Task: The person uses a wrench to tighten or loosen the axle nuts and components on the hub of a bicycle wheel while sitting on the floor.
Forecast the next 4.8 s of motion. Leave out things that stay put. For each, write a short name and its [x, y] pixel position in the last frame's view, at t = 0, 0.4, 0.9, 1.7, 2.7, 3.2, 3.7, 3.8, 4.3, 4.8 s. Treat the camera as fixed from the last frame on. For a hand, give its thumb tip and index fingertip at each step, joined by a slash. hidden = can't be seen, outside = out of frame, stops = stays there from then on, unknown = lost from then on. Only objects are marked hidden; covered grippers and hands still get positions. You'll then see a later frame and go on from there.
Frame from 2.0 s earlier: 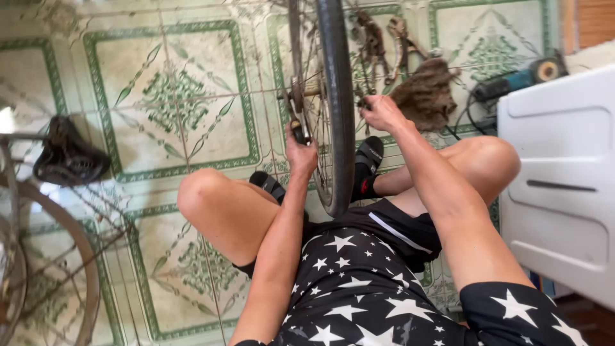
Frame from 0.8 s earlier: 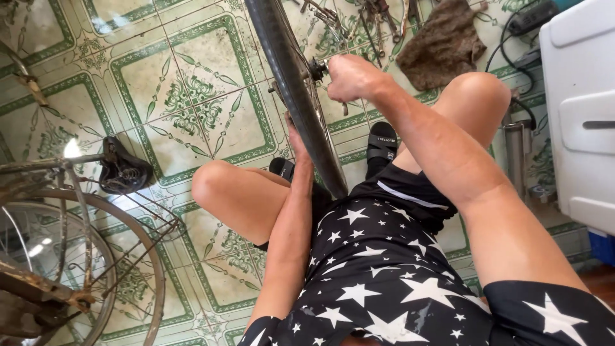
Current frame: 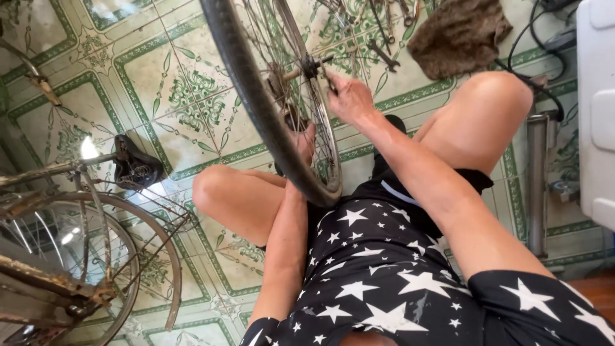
bicycle wheel with black tire: [282, 79] [281, 80] [287, 81] [297, 78] [300, 78] [290, 87] [290, 82] [293, 82] [301, 79] [304, 74]
silver combination wrench: [329, 82] [331, 74] [318, 46] [348, 97] [332, 99] [334, 92] [326, 59] [324, 56] [329, 48] [362, 99]
left hand: [313, 123]/[285, 111] [312, 125]/[287, 115] [302, 130]/[295, 119] [313, 118]/[281, 108] [316, 120]/[282, 107] [284, 118]/[297, 114] [291, 122]/[296, 120] [296, 121]/[295, 113] [308, 125]/[286, 110] [313, 119]/[283, 106]
right hand: [328, 90]/[326, 74] [325, 75]/[325, 69] [317, 51]/[312, 43] [343, 99]/[342, 90] [328, 99]/[330, 96] [328, 94]/[328, 80] [329, 60]/[318, 46] [330, 58]/[317, 45] [337, 51]/[321, 44] [363, 109]/[365, 109]

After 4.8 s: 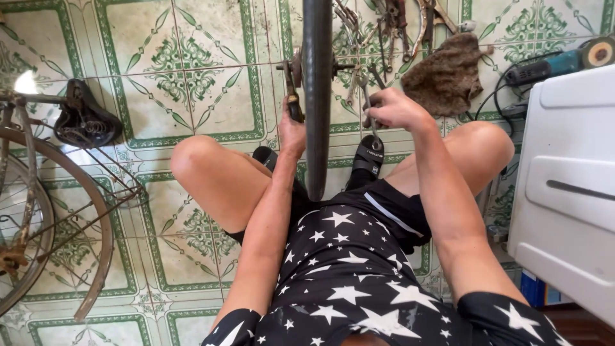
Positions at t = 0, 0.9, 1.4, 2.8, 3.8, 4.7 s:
bicycle wheel with black tire: [316, 69] [318, 69] [307, 71] [298, 72] [318, 73] [313, 73]
silver combination wrench: [368, 106] [353, 88] [341, 97] [354, 69] [367, 94] [346, 103]
left hand: [315, 115]/[287, 96] [316, 113]/[288, 96] [306, 113]/[289, 96] [305, 126]/[293, 112] [319, 118]/[287, 97] [313, 121]/[287, 102]
right hand: [368, 115]/[368, 116] [352, 85]/[355, 94] [336, 100]/[339, 95] [355, 78]/[354, 68] [363, 91]/[360, 91] [341, 106]/[343, 98]

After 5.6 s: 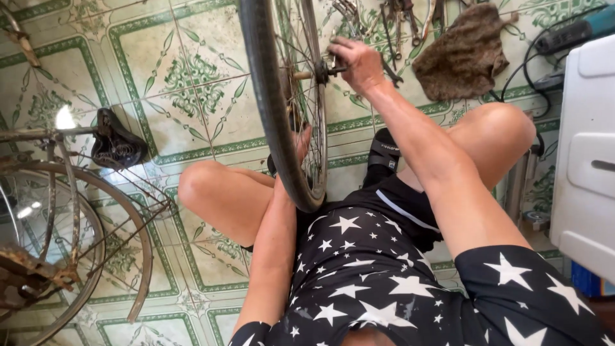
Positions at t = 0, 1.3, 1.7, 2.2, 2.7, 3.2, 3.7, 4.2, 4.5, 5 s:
bicycle wheel with black tire: [287, 77] [322, 72] [319, 76] [301, 75] [294, 78] [293, 82] [309, 79] [320, 77] stops
silver combination wrench: [335, 56] [359, 81] [343, 102] [345, 93] [345, 76] [337, 61] [357, 124] [371, 99] [372, 88] [357, 89]
adjustable wrench with black and yellow handle: [295, 113] [300, 100] [296, 104] [298, 109] [299, 113] [300, 118] [300, 111] [299, 104] stops
left hand: [304, 136]/[292, 121] [320, 121]/[291, 102] [323, 119]/[291, 103] [303, 124]/[306, 112] [308, 130]/[302, 121] [315, 131]/[301, 122] [320, 122]/[305, 113] [325, 118]/[293, 104] stops
right hand: [336, 57]/[330, 53] [348, 81]/[358, 83] [340, 107]/[344, 97] [339, 99]/[342, 89] [339, 74]/[339, 63] [341, 63]/[333, 54] [354, 129]/[355, 126] [364, 98]/[365, 92] [363, 86]/[369, 81] [359, 84]/[370, 87]

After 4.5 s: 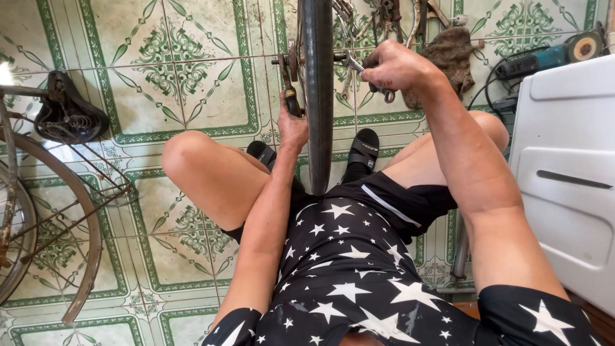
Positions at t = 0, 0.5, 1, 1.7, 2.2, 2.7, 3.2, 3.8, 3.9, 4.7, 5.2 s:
bicycle wheel with black tire: [316, 62] [318, 65] [309, 64] [289, 63] [299, 70] [321, 64] [327, 64] [309, 64] [305, 65] [301, 66] [279, 69]
silver combination wrench: [370, 79] [354, 80] [343, 93] [338, 47] [342, 112] [372, 93] [372, 77] [342, 90] [346, 93] [349, 65] [336, 45]
adjustable wrench with black and yellow handle: [289, 90] [290, 92] [289, 92] [294, 103] [281, 92] [291, 93] [294, 93] [289, 92] [285, 92] [284, 98] [284, 102]
left hand: [316, 108]/[283, 90] [313, 108]/[282, 93] [311, 109]/[285, 93] [303, 120]/[297, 114] [300, 115]/[282, 98] [312, 116]/[283, 93] [314, 113]/[284, 90] [315, 109]/[282, 89] [308, 114]/[280, 95] [287, 110]/[299, 111] [283, 119]/[288, 116]
right hand: [363, 76]/[367, 73] [358, 75]/[365, 80] [340, 98]/[343, 91] [333, 43]/[331, 36] [342, 113]/[340, 109] [365, 91]/[367, 86] [362, 70]/[370, 73] [339, 93]/[342, 88] [343, 93]/[345, 94] [345, 66]/[344, 56] [333, 48]/[331, 40]

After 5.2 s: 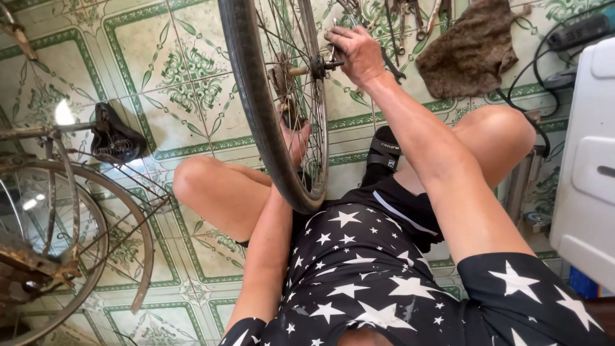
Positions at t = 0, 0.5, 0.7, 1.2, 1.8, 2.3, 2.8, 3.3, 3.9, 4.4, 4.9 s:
bicycle wheel with black tire: [279, 75] [282, 72] [284, 69] [303, 78] [313, 76] [309, 76] [313, 77] [307, 73] [296, 75] [287, 79] [284, 83]
silver combination wrench: [334, 42] [345, 56] [355, 89] [365, 103] [348, 87] [346, 105] [348, 92] [356, 96] [345, 93] [344, 68] [339, 48]
left hand: [289, 124]/[294, 120] [299, 125]/[296, 117] [305, 123]/[299, 115] [320, 120]/[288, 103] [326, 121]/[291, 104] [320, 122]/[293, 104] [320, 124]/[292, 103] [312, 121]/[286, 103] [311, 122]/[303, 133] [307, 129]/[293, 115] [308, 129]/[289, 112]
right hand: [331, 46]/[328, 37] [347, 62]/[339, 48] [355, 96]/[354, 83] [356, 103]/[358, 100] [355, 87]/[364, 93] [343, 108]/[346, 98] [341, 95]/[344, 86] [352, 107]/[353, 98] [341, 102]/[344, 86] [343, 67]/[336, 65] [345, 47]/[335, 43]

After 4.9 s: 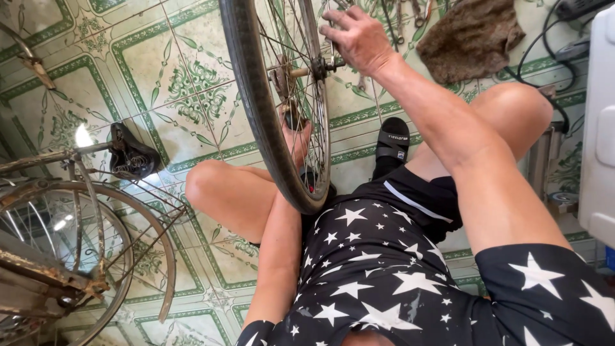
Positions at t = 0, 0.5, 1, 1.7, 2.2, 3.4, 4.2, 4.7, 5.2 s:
bicycle wheel with black tire: [281, 75] [297, 64] [308, 69] [305, 68] [290, 74] [301, 69] [309, 71] [300, 72] [294, 75]
silver combination wrench: [332, 34] [370, 101] [359, 88] [338, 88] [338, 73] [367, 103] [347, 81] [343, 96] [337, 87]
adjustable wrench with black and yellow handle: [290, 109] [291, 103] [291, 97] [291, 98] hidden [286, 93] [291, 100] [288, 101] hidden
left hand: [309, 120]/[288, 105] [312, 115]/[300, 105] [321, 112]/[287, 97] [319, 115]/[286, 98] [314, 125]/[308, 128] [309, 115]/[286, 98] [319, 114]/[284, 100] [313, 116]/[282, 101] [288, 112]/[301, 113]
right hand: [339, 32]/[328, 29] [366, 104]/[369, 100] [352, 86]/[355, 81] [331, 95]/[334, 73] [329, 77]/[328, 66] [365, 106]/[365, 103] [340, 77]/[349, 78] [338, 98]/[342, 88] [332, 91]/[336, 80]

